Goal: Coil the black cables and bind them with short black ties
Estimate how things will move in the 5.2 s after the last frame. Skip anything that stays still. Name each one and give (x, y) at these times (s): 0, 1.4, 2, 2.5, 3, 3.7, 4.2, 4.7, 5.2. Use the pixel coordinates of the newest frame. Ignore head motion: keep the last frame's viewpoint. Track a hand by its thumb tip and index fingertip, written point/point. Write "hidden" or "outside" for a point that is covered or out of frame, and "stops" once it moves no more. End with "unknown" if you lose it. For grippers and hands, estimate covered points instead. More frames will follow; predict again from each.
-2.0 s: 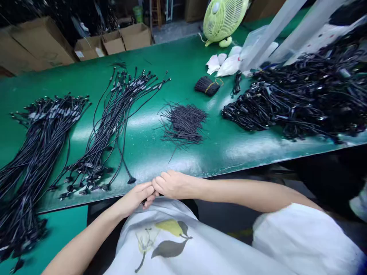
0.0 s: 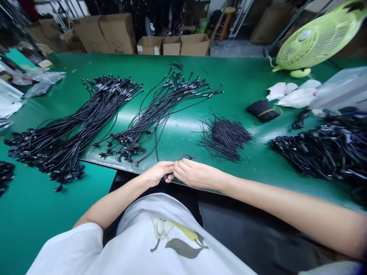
black cable with connectors: (175, 168) (178, 161) (193, 152) hidden hidden hidden hidden hidden hidden
black cable with connectors: hidden hidden hidden hidden hidden (156, 121) (150, 103) (122, 82) (128, 107)
left hand: (182, 169)/(178, 172) (180, 155)/(183, 166) (194, 168)/(195, 155) (167, 166)/(172, 166) (115, 138)/(115, 134) (118, 141)/(120, 140) (135, 139)/(140, 132) (84, 134)/(89, 139) (81, 136)/(90, 143)
right hand: (179, 173)/(179, 176) (181, 162)/(180, 166) (198, 159)/(193, 159) (363, 138)/(341, 147) unknown

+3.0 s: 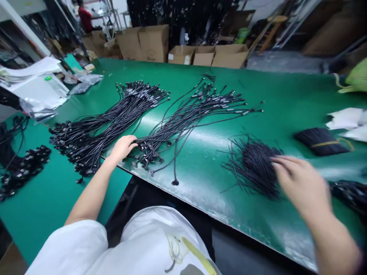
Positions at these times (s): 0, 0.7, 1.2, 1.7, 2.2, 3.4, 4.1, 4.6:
black cable with connectors: hidden (180, 132) (181, 116) (157, 92) (158, 117) (177, 150) (185, 170) (187, 170)
left hand: (136, 142)/(137, 138) (139, 146)/(141, 145) (159, 150)/(164, 143) (114, 139)/(117, 144) (109, 139)/(116, 146) (159, 152)/(166, 144) (181, 177)/(184, 176) (177, 167)/(175, 181)

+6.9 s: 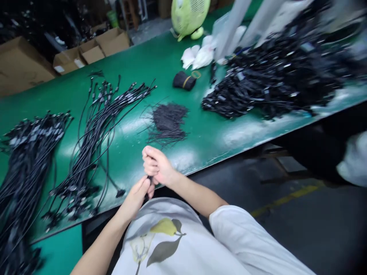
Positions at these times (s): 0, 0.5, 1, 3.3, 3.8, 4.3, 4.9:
black cable with connectors: (150, 180) (152, 185) (142, 179) hidden (136, 157) (129, 167) (123, 171)
left hand: (150, 177)/(154, 186) (152, 183)/(147, 194) (140, 185)/(144, 190) unknown
right hand: (145, 149)/(147, 157) (154, 184)/(156, 181) (179, 139)/(174, 140) (141, 190)/(135, 192) (125, 168)/(130, 173) (125, 166)/(130, 168) (127, 172)/(134, 175)

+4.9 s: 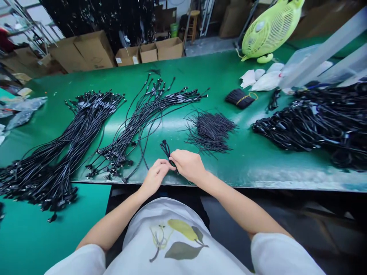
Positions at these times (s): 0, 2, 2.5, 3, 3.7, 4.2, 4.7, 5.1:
black cable with connectors: (168, 155) (198, 150) hidden hidden hidden hidden hidden hidden
black cable with connectors: hidden hidden hidden hidden (121, 122) (107, 117) (68, 58) (133, 163)
left hand: (168, 165)/(174, 169) (176, 163)/(176, 151) (138, 160)/(142, 155) (101, 153)/(101, 148) (111, 160)/(116, 152) (43, 141)/(52, 144) (62, 157)/(70, 169) (128, 168)/(136, 165)
right hand: (172, 157)/(175, 163) (211, 154)/(213, 152) unknown

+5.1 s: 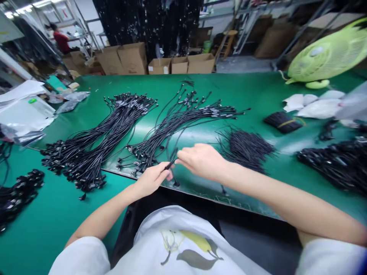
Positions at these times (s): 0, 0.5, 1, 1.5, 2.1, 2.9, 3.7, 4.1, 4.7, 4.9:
black cable with connectors: (171, 164) (176, 139) (190, 165) (189, 172) (195, 186) (196, 193) (207, 183) (212, 174) (203, 174) (204, 175)
left hand: (167, 168)/(172, 167) (142, 149)/(147, 143) (187, 169)/(187, 176) (190, 174)/(187, 183) (202, 196)/(196, 202) (198, 191)/(194, 199) (205, 183)/(199, 191) (214, 178)/(211, 175) (197, 179)/(198, 183) (202, 182)/(200, 178)
right hand: (177, 163)/(184, 164) (220, 159)/(215, 158) (191, 166)/(193, 160) (196, 161)/(187, 162) (199, 170)/(189, 174) (197, 194)/(199, 193) (277, 140)/(271, 141) (265, 157)/(258, 157) (196, 186)/(196, 183) (190, 190)/(196, 184)

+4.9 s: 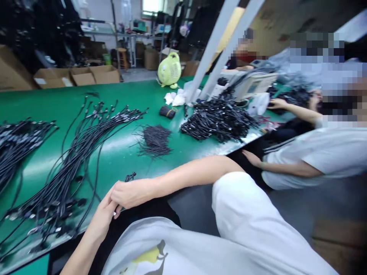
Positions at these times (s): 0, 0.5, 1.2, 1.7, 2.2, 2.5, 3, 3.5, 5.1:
black cable with connectors: (126, 183) (115, 163) (117, 159) (106, 181) (120, 175) (118, 177) (132, 174) (133, 181) hidden
short black twist tie: hidden hidden (113, 166) (113, 182) (122, 179) (119, 183) (130, 180) (133, 185) hidden
left hand: (124, 193)/(126, 188) (120, 170)/(121, 162) (112, 167)/(116, 158) (106, 172)/(121, 180) (121, 186)/(125, 190) (123, 186)/(123, 173) (136, 183)/(134, 177) (132, 177)/(140, 185) (51, 177)/(48, 174)
right hand: (116, 210)/(123, 197) (115, 173)/(117, 173) (114, 168)/(119, 174) (120, 179)/(123, 185) (124, 175)/(127, 180) (122, 181)/(123, 186) (131, 172)/(132, 166) (134, 169)/(130, 163) (153, 131)/(153, 133)

